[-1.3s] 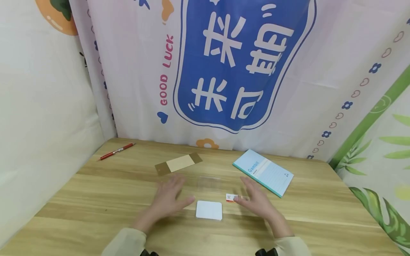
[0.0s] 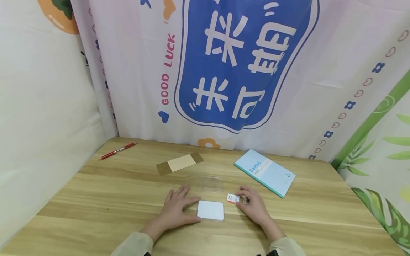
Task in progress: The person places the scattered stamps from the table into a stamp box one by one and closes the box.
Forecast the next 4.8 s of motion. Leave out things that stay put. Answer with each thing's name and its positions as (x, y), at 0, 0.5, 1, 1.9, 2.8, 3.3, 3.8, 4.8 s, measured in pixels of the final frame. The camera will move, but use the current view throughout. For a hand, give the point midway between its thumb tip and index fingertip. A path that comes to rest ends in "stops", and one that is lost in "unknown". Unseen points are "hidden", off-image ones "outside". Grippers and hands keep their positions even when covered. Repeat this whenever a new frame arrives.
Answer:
white stamp with red-orange stripe: (233, 198) (232, 198) (231, 195) (207, 208) stops
right hand: (231, 198) (230, 198) (228, 194) (204, 204) (203, 205) (204, 204) (234, 190) (243, 199)

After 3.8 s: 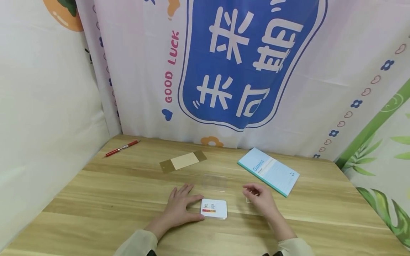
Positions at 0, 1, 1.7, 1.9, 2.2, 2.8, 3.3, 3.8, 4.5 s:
small square beige stamp: (251, 199) (251, 199) (251, 198) (251, 198) (250, 199) (226, 203) (223, 208) stops
right hand: (238, 189) (246, 198) (246, 197) (245, 196) (245, 196) (221, 199) (217, 204) (217, 205) (221, 200)

